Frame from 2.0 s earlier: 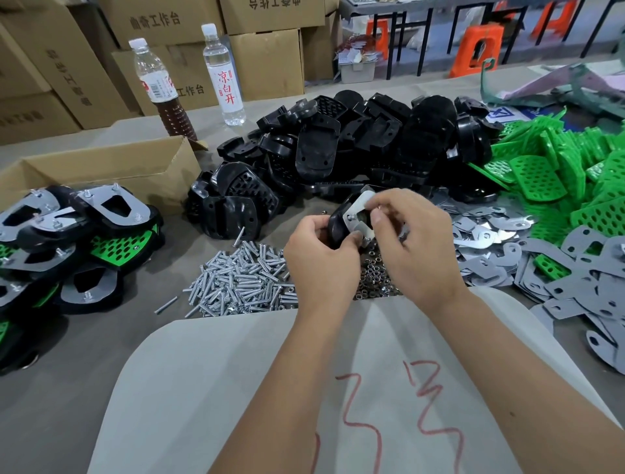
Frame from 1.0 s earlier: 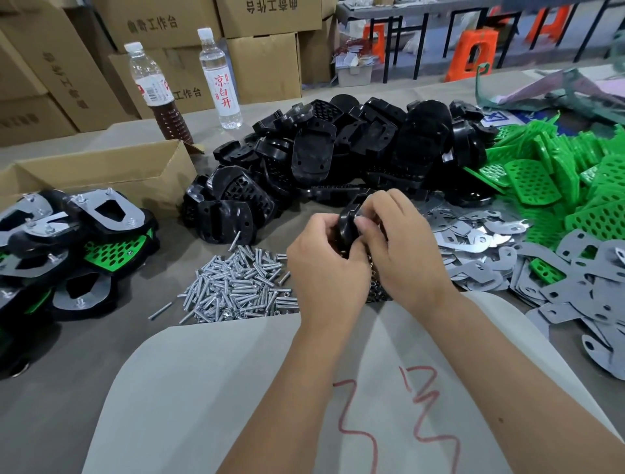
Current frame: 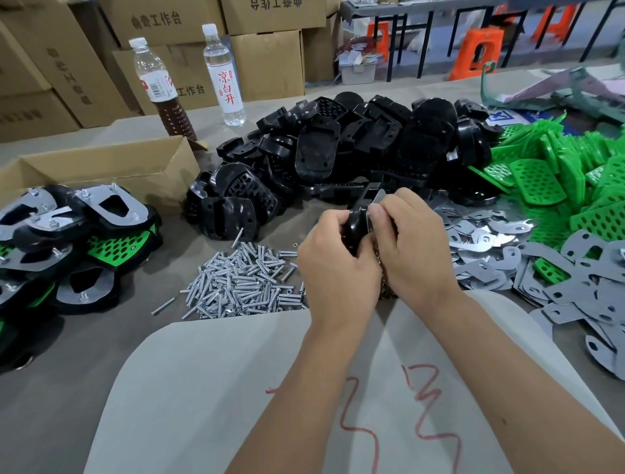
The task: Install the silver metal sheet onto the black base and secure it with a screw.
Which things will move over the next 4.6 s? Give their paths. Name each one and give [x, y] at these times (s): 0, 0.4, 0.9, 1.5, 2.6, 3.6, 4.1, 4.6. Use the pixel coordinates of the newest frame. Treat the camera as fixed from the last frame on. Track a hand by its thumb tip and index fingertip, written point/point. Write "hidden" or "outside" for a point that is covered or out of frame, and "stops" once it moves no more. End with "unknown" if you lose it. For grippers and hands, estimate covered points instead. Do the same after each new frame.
black plastic base with green grid and screws: [359, 220] [364, 218] [374, 205] [371, 209] [323, 226] [348, 251] [353, 255] [354, 256]
silver metal sheet: [374, 205] [380, 200] [387, 193] [382, 199] [321, 215] [349, 242] [352, 246] [352, 248]
small silver nut: hidden hidden hidden hidden hidden [371, 206] [350, 213] [345, 217]
left hand: [364, 228]/[356, 221] [369, 233]/[360, 221] [365, 227]/[361, 219] [369, 229]/[364, 225] [306, 207]/[309, 211] [343, 223]/[347, 226] [333, 207]/[352, 223] [335, 213]/[350, 231]
right hand: [378, 204]/[381, 227] [386, 202]/[386, 225] [389, 200]/[402, 234] [389, 203]/[394, 228] [364, 252]/[374, 260] [370, 210]/[371, 204] [357, 219]/[353, 214] [355, 223]/[352, 219]

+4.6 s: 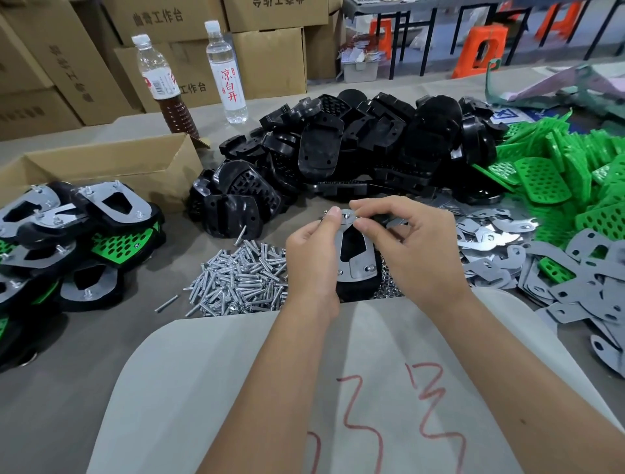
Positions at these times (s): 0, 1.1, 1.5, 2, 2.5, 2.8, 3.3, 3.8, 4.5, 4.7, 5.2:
left hand: [339, 211]/[354, 228] [342, 207]/[359, 221] [345, 206]/[356, 234] [346, 211]/[346, 221] [339, 208]/[342, 219] stops
right hand: [359, 221]/[357, 217] [356, 212]/[358, 214] [357, 209]/[355, 215] [379, 197]/[374, 203] [361, 209]/[359, 215] [356, 212]/[354, 214] [354, 213]/[347, 210] stops

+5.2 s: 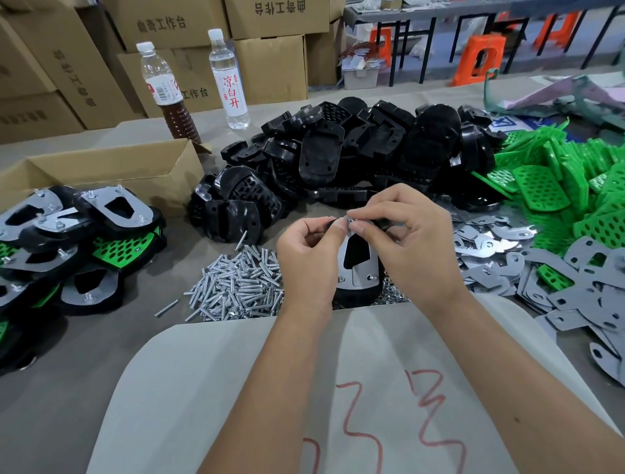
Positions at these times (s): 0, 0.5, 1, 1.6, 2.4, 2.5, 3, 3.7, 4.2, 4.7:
black plastic base with green grid and screws: [357, 262] [359, 261] [360, 262] [358, 262] [357, 261] [359, 261] [363, 253] [369, 245] [370, 243] [351, 238]
silver metal sheet: [357, 254] [359, 256] [360, 257] [357, 256] [356, 255] [358, 255] [369, 247] [375, 241] [373, 241] [347, 229]
small silver nut: [349, 221] [351, 222] [353, 223] [350, 223] [350, 224] [351, 224] hidden hidden hidden [333, 202]
left hand: [342, 222]/[339, 224] [342, 222]/[338, 226] [344, 224]/[340, 226] [339, 224]/[338, 228] [338, 224]/[337, 228] [341, 223]/[339, 227] [351, 216]/[347, 212] [358, 218]/[351, 211] [358, 218]/[350, 215] [320, 226]/[321, 221]
right hand: [354, 224]/[350, 218] [356, 225]/[352, 222] [356, 226]/[355, 221] [355, 229]/[362, 233] [362, 227]/[356, 219] [357, 227]/[349, 220] [373, 206]/[380, 220] [383, 207]/[382, 217] [380, 199]/[380, 220] [370, 211]/[357, 214]

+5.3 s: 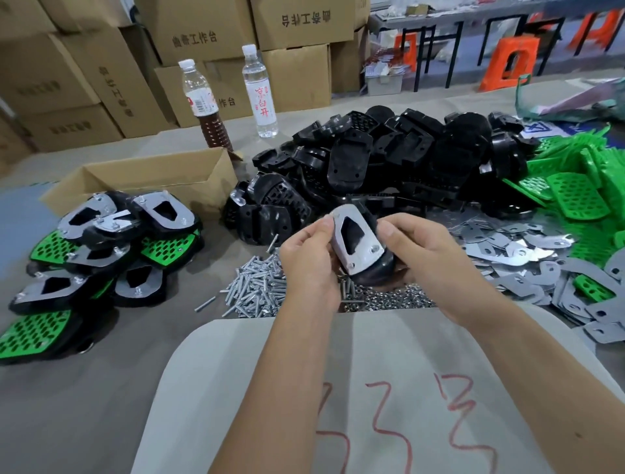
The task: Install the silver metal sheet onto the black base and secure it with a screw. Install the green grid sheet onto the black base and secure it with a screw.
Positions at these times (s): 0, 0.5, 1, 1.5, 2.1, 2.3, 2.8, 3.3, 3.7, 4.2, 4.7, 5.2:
black plastic base with green grid and screws: [364, 244] [185, 193] [86, 243] stops
silver metal sheet: [355, 238] [178, 195] hidden hidden hidden hidden hidden hidden hidden hidden hidden hidden
black plastic base: [283, 199] [280, 197] [278, 196] [276, 194] [386, 210] [443, 224] [467, 229] [356, 237] [365, 240] [368, 230] [378, 230] [379, 235]
green grid sheet: [577, 195] [577, 195] [577, 195] [577, 195] [577, 195] [581, 182] [588, 151] [439, 210] [437, 212] [438, 203] [400, 221] [393, 231]
left hand: [332, 222]/[339, 222] [149, 219]/[142, 205] [117, 240]/[122, 230] [258, 236]/[265, 230] [395, 186]/[405, 209] [450, 227]/[454, 225] [455, 200]/[495, 204] [369, 198]/[352, 213] [355, 216]/[355, 219] [345, 231]/[352, 214] [353, 223]/[368, 215] [354, 223]/[365, 215]
right hand: [376, 227]/[366, 233] [205, 209]/[190, 175] [149, 210]/[130, 194] [283, 196]/[297, 198] [414, 207]/[402, 201] [520, 189]/[505, 184] [586, 159]/[584, 152] [432, 210]/[425, 203] [435, 212]/[426, 212] [437, 210]/[437, 195] [398, 228]/[417, 199] [385, 234]/[409, 213]

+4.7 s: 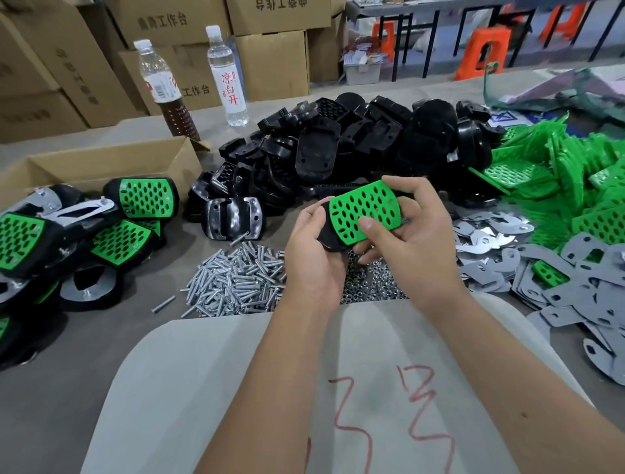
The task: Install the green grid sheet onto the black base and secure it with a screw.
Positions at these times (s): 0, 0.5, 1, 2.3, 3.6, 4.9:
black plastic base: [349, 221] [349, 227] [350, 224] [352, 230] [364, 229] [352, 234]
green grid sheet: [364, 211] [357, 221] [361, 222] [362, 228] [365, 224] [350, 227]
left hand: [321, 214]/[337, 206] [322, 214]/[334, 206] [351, 223]/[341, 204] [351, 228]/[346, 220] [359, 220]/[354, 209] [349, 217]/[336, 215]
right hand: [365, 219]/[385, 188] [353, 226]/[377, 203] [362, 212]/[366, 203] [382, 202]/[366, 206] [394, 195]/[373, 211] [371, 216]/[359, 205]

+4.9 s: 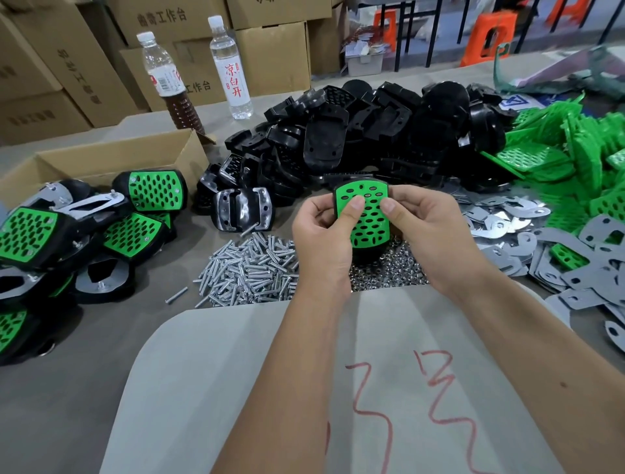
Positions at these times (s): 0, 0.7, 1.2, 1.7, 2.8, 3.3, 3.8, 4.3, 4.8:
black plastic base: [363, 221] [364, 223] [356, 219] [370, 222] [367, 219] [377, 217] [377, 214] [379, 222] [378, 224]
green grid sheet: [362, 213] [364, 216] [352, 216] [367, 220] [368, 215] [381, 214] [381, 212] [383, 219] [380, 222]
left hand: [360, 203]/[347, 202] [374, 220]/[353, 205] [350, 203]/[341, 194] [330, 180]/[357, 215] [351, 188]/[363, 213] [376, 221]/[371, 211] [370, 214]/[373, 211] [362, 205]/[370, 215] [361, 214]/[366, 216]
right hand: [383, 202]/[370, 192] [382, 207]/[373, 192] [372, 215]/[363, 198] [379, 188]/[370, 200] [373, 199]/[392, 211] [389, 198]/[401, 211] [389, 194]/[398, 203] [389, 193]/[398, 206] [381, 202]/[393, 210]

